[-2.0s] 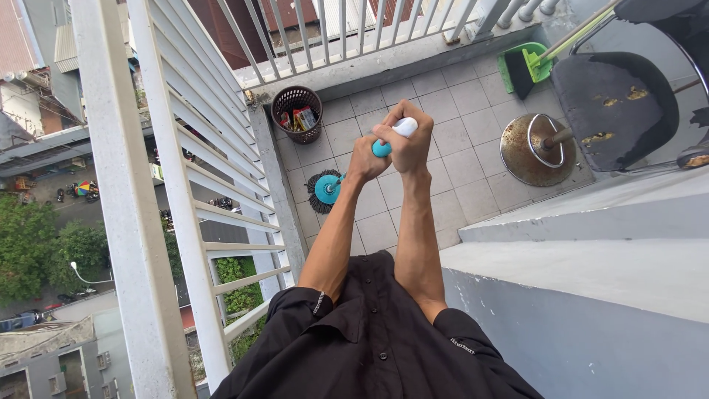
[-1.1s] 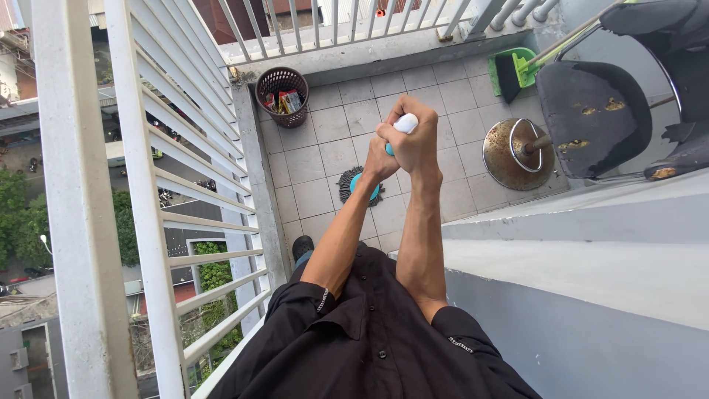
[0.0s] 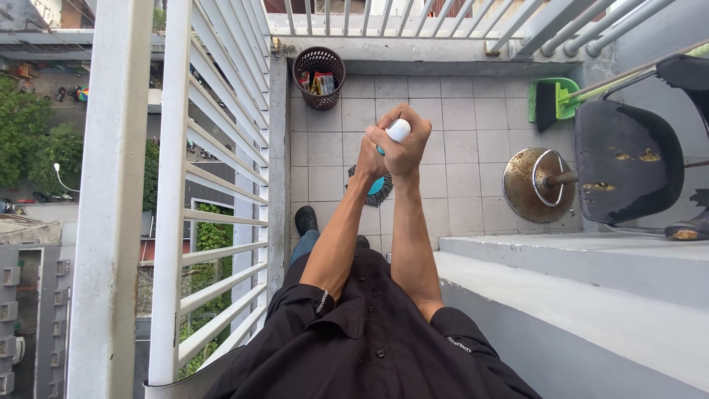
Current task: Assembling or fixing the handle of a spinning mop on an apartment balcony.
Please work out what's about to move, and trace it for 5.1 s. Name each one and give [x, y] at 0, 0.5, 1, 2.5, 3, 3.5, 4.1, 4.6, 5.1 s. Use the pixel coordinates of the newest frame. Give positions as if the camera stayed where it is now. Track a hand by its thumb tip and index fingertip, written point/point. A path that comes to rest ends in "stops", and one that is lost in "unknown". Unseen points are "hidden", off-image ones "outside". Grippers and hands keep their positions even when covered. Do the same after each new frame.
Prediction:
teal and white spin mop: [381, 150] [354, 143] [342, 137] [342, 136] [346, 134] [353, 133] [343, 132] stops
left hand: [405, 143]/[398, 129] [376, 140]/[372, 140] [362, 138]/[356, 136] [365, 133]/[361, 126] [378, 126]/[366, 105] [378, 123]/[366, 103] [370, 125]/[365, 113] [366, 135]/[362, 133] [362, 137]/[357, 135]
right hand: [372, 127]/[384, 131] [343, 123]/[355, 124] [332, 115]/[343, 118] [330, 115]/[341, 114] [332, 114]/[341, 112] [329, 108]/[339, 108] [328, 108]/[338, 106] [341, 109]/[352, 105] [345, 112]/[355, 108]

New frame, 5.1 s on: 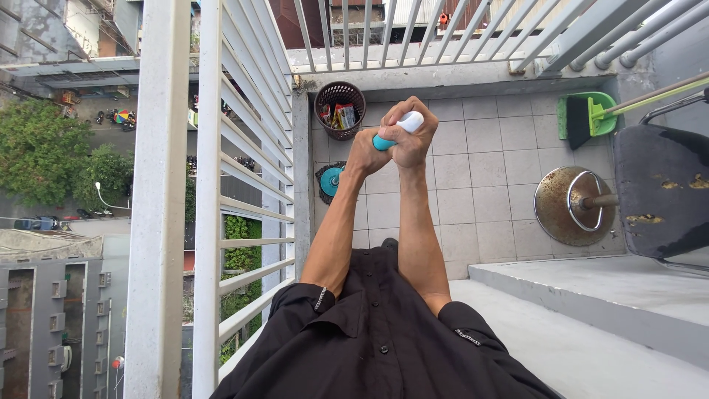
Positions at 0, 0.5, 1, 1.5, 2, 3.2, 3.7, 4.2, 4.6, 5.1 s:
left hand: [393, 147]/[388, 144] [401, 142]/[395, 133] [408, 144]/[402, 140] [416, 143]/[412, 125] [417, 139]/[411, 128] [404, 137]/[398, 134] [399, 141]/[391, 140] [401, 143]/[395, 140] [402, 148]/[396, 144] [404, 149]/[398, 144]
right hand: [383, 127]/[395, 123] [382, 111]/[393, 114] [390, 117]/[399, 118] [385, 123]/[394, 121] [375, 115]/[386, 117] [379, 122]/[386, 115] [389, 132]/[395, 123] stops

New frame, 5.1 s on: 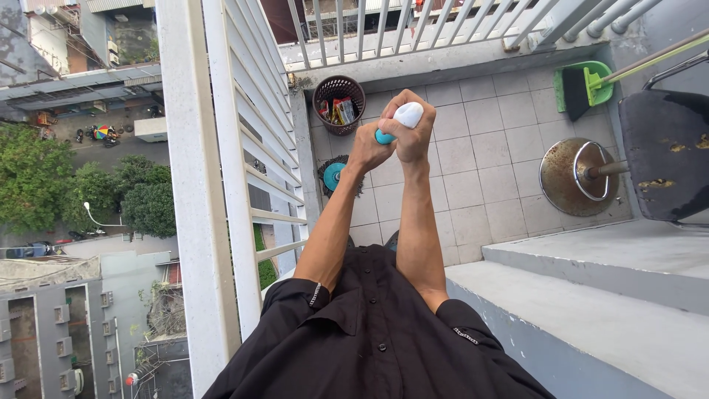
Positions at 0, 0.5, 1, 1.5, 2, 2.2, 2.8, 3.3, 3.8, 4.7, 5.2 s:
teal and white spin mop: [382, 137] [392, 140] [424, 145] [463, 136] [474, 127] [468, 119] [443, 47] outside outside outside outside
left hand: [399, 137]/[392, 132] [407, 143]/[400, 137] [436, 146]/[436, 141] [468, 139]/[465, 135] [475, 127]/[472, 122] [472, 121]/[468, 116] [451, 52]/[446, 44] [434, 4]/outside outside outside outside
right hand: [384, 121]/[392, 120] [395, 126]/[402, 125] [432, 129]/[441, 127] [476, 118]/[483, 116] [492, 108]/[498, 105] [484, 99]/[491, 95] [448, 21]/[453, 14] outside outside outside outside

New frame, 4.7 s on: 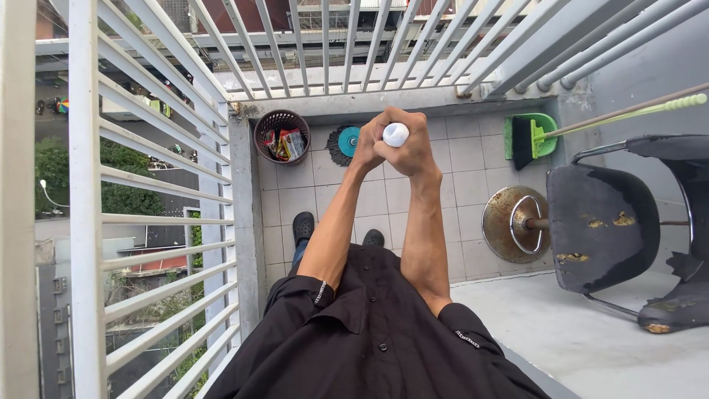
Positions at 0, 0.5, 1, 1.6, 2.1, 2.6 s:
teal and white spin mop: [385, 136] [408, 134] [416, 134] [397, 148] [352, 169] [323, 187]
left hand: [400, 138]/[396, 125] [423, 138]/[417, 131] [427, 140]/[420, 135] [405, 150]/[400, 145] [368, 163]/[365, 157] [340, 182]/[339, 177]
right hand: [382, 141]/[385, 136] [409, 134]/[412, 129] [420, 139]/[423, 132] [402, 158]/[400, 148] [359, 173]/[355, 162] [323, 191]/[321, 183]

